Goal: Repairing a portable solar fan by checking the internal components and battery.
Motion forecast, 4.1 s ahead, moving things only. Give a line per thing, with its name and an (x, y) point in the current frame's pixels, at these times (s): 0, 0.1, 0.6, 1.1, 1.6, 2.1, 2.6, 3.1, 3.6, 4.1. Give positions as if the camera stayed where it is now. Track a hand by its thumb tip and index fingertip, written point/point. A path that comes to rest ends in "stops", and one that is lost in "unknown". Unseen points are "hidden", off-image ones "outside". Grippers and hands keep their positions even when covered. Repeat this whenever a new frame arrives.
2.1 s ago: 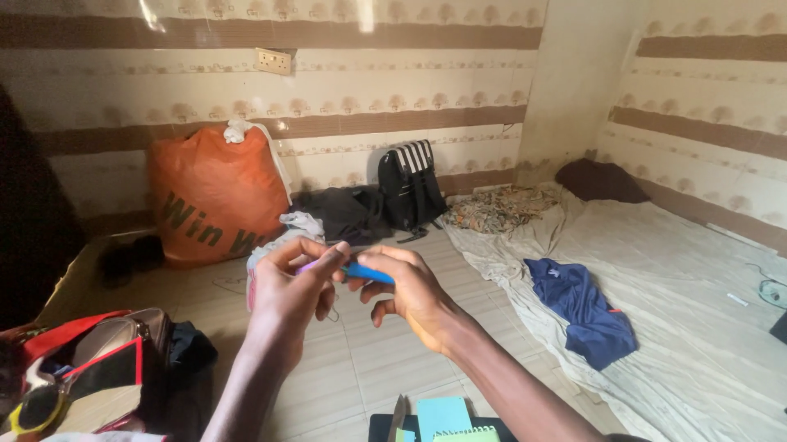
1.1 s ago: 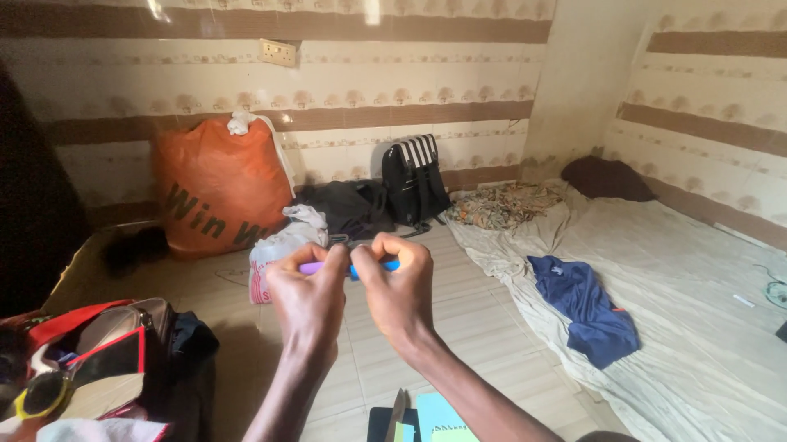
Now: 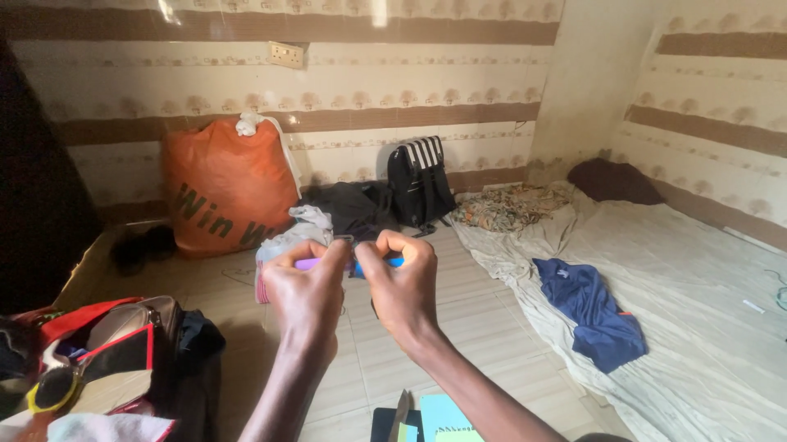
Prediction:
purple cylindrical battery: (310, 263) (315, 266) (315, 264) (297, 249) (282, 275) (294, 319) (299, 358) (302, 387) hidden hidden
blue cylindrical battery: (380, 264) (386, 261) (386, 262) (364, 256) (323, 281) (329, 324) (316, 367) (329, 378) (328, 405) (338, 419)
left hand: (344, 245)/(339, 267) (347, 246)/(342, 268) (347, 245)/(345, 269) (328, 242)/(316, 248) (303, 274)/(298, 287) (302, 310)/(312, 320) (301, 363)/(301, 361) (307, 390)/(305, 393) (308, 427)/(309, 431) (316, 429)/(315, 433)
right hand: (364, 247)/(378, 274) (368, 243)/(377, 270) (368, 244)/(381, 272) (351, 249)/(349, 257) (317, 285)/(314, 282) (310, 330)/(312, 327) (313, 368)/(308, 351) (327, 385)/(323, 379) (326, 410)/(322, 403) (335, 423)/(341, 415)

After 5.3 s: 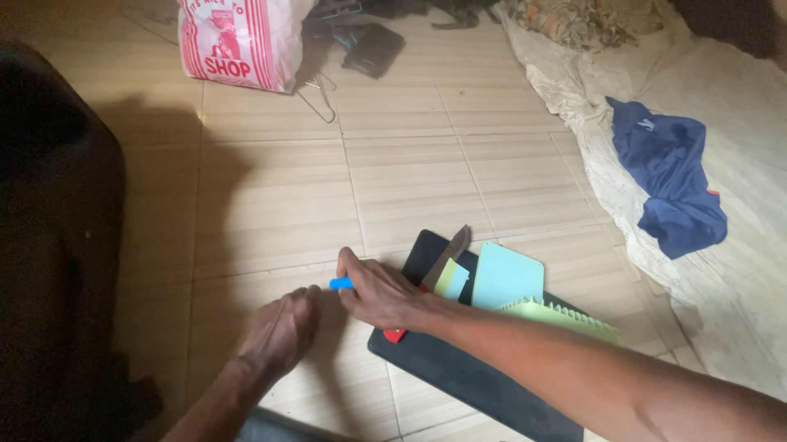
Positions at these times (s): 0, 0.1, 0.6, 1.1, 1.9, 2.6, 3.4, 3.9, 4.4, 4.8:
purple cylindrical battery: hidden hidden hidden hidden hidden (316, 235) hidden hidden hidden (332, 288)
blue cylindrical battery: (342, 284) (343, 286) (331, 279) (338, 277) (352, 262) (356, 231) (364, 269) (370, 272) (346, 275) (350, 275)
left hand: (305, 296)/(305, 305) (298, 294)/(301, 302) (300, 301)/(304, 311) (319, 290)/(319, 292) (301, 288)/(307, 294) (304, 216)/(319, 247) (322, 293)/(322, 295) (320, 289)/(328, 288) (309, 288)/(314, 285) (319, 291)/(322, 280)
right hand: (346, 289)/(348, 275) (349, 295)/(350, 282) (329, 286)/(330, 272) (337, 286)/(338, 277) (351, 273)/(349, 260) (317, 234)/(325, 244) (351, 275)/(355, 265) (357, 277)/(362, 272) (335, 281)/(338, 273) (334, 282)/(342, 271)

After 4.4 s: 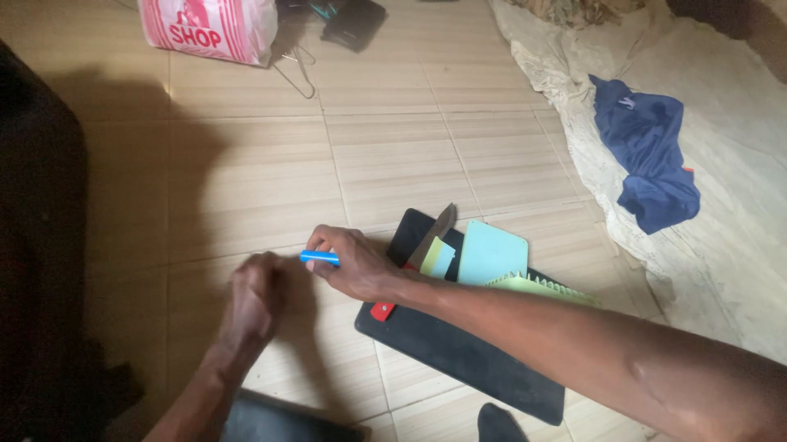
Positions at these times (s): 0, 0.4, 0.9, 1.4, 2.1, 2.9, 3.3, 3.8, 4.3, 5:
purple cylindrical battery: hidden (305, 272) (316, 252) (279, 234) (293, 259) hidden hidden hidden (278, 260) hidden
blue cylindrical battery: (320, 258) (324, 258) (340, 229) (340, 227) (346, 230) (328, 254) (325, 252) (319, 254) (330, 264) (327, 268)
left hand: (280, 273)/(286, 269) (291, 275)/(294, 264) (322, 256)/(314, 257) (301, 234)/(299, 228) (297, 264)/(296, 260) (299, 267)/(305, 271) (293, 270)/(297, 269) (288, 270)/(291, 266) (290, 274)/(293, 268) (291, 287)/(301, 281)
right hand: (307, 265)/(310, 256) (306, 266)/(316, 254) (307, 232)/(307, 234) (314, 219)/(318, 241) (323, 235)/(327, 242) (320, 260)/(326, 252) (313, 258)/(313, 248) (314, 263)/(315, 252) stops

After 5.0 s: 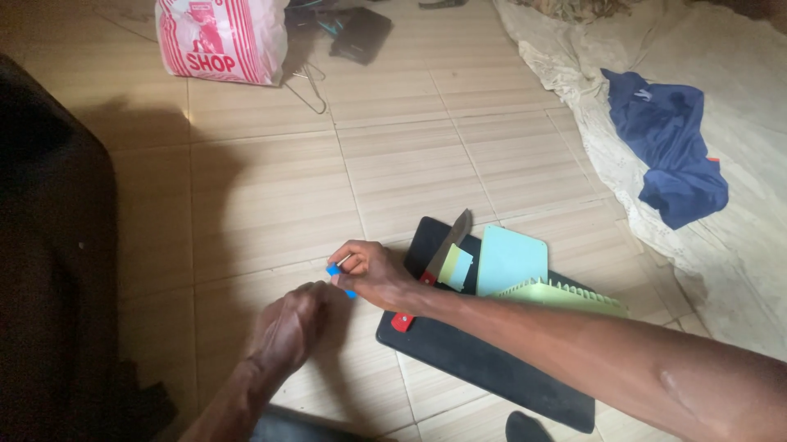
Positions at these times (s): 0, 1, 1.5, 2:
purple cylindrical battery: hidden hidden (318, 256) (285, 259)
blue cylindrical battery: (341, 280) (340, 278) (349, 261) (350, 269)
left hand: (307, 300)/(316, 293) (310, 284)/(312, 288) (333, 257)/(328, 274) (303, 254)/(300, 260)
right hand: (332, 278)/(329, 266) (331, 277)/(330, 265) (341, 250)/(317, 242) (336, 259)/(321, 256)

